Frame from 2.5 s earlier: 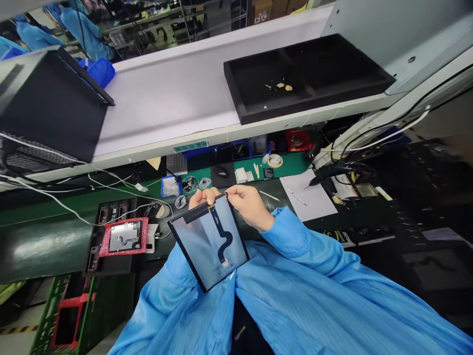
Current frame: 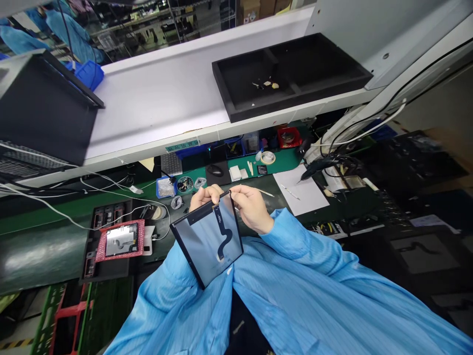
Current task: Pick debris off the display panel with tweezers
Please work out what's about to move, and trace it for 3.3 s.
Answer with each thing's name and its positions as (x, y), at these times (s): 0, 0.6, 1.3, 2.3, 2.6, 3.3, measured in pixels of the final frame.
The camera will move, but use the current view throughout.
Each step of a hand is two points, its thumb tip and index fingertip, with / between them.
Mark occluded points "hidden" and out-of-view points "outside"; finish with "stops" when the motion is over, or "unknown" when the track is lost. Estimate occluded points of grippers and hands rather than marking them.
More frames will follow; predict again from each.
display panel with black flex cable: (208, 239) (215, 248) (216, 244) (213, 238) (214, 239) (216, 240)

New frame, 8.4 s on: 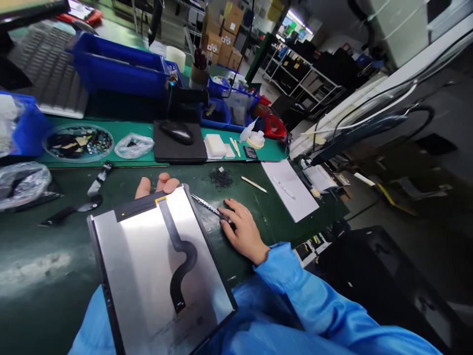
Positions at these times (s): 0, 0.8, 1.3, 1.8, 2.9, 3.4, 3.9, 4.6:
display panel with black flex cable: (161, 271) (155, 254) (172, 258) (190, 261) hidden hidden (191, 137) (210, 120)
left hand: (141, 194)/(167, 200) (164, 184)/(178, 184) unknown
right hand: (225, 222)/(219, 211) (190, 238)/(204, 253) (218, 207)/(218, 229) (224, 190)/(216, 196) (240, 188)/(232, 188) (221, 169)/(217, 177) (213, 128)/(217, 133) (226, 115)/(223, 125)

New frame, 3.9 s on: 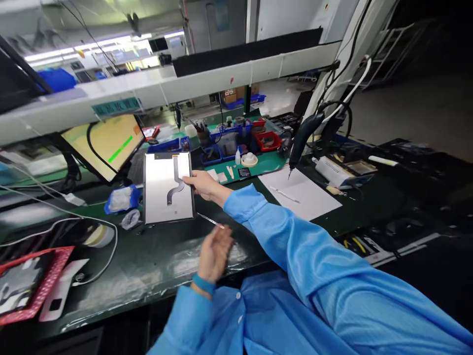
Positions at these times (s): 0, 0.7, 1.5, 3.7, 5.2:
display panel with black flex cable: (169, 186) (183, 174) (201, 154) hidden (194, 231)
left hand: (220, 221)/(232, 220) (259, 239)/(255, 241) (231, 188)/(222, 190) unknown
right hand: (179, 179)/(182, 180) (191, 168)/(192, 172) (208, 153)/(209, 157) unknown

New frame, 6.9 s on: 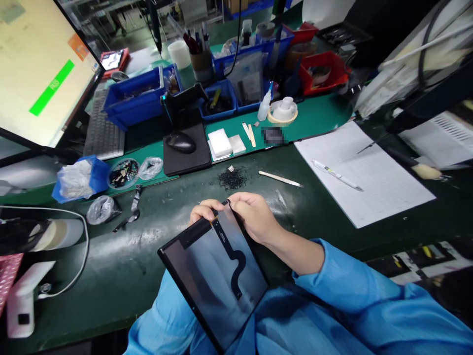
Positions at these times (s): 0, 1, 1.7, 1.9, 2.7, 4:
left hand: (191, 217)/(212, 221) (194, 214)/(214, 205) (189, 213)/(204, 218) stops

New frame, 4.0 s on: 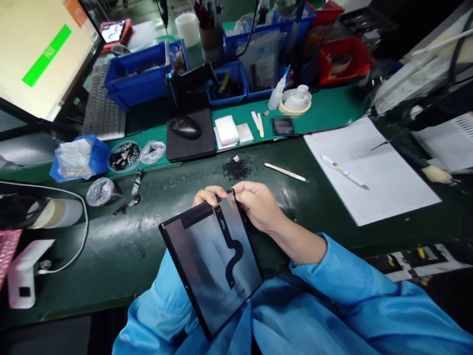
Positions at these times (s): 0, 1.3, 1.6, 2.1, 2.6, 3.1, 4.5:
display panel with black flex cable: (211, 259) (212, 263) (212, 262) (205, 265) (195, 259) (191, 256) (200, 259)
left hand: (191, 205)/(209, 207) (201, 194)/(219, 192) (202, 196)/(221, 194) (189, 198)/(206, 204) (179, 198)/(204, 195) (182, 188)/(203, 201) (187, 191)/(206, 201)
right hand: (237, 198)/(232, 198) (236, 199)/(233, 198) (236, 199)/(232, 198) (235, 200)/(227, 200) (233, 200)/(223, 203) (231, 199)/(231, 202) (231, 199)/(227, 199)

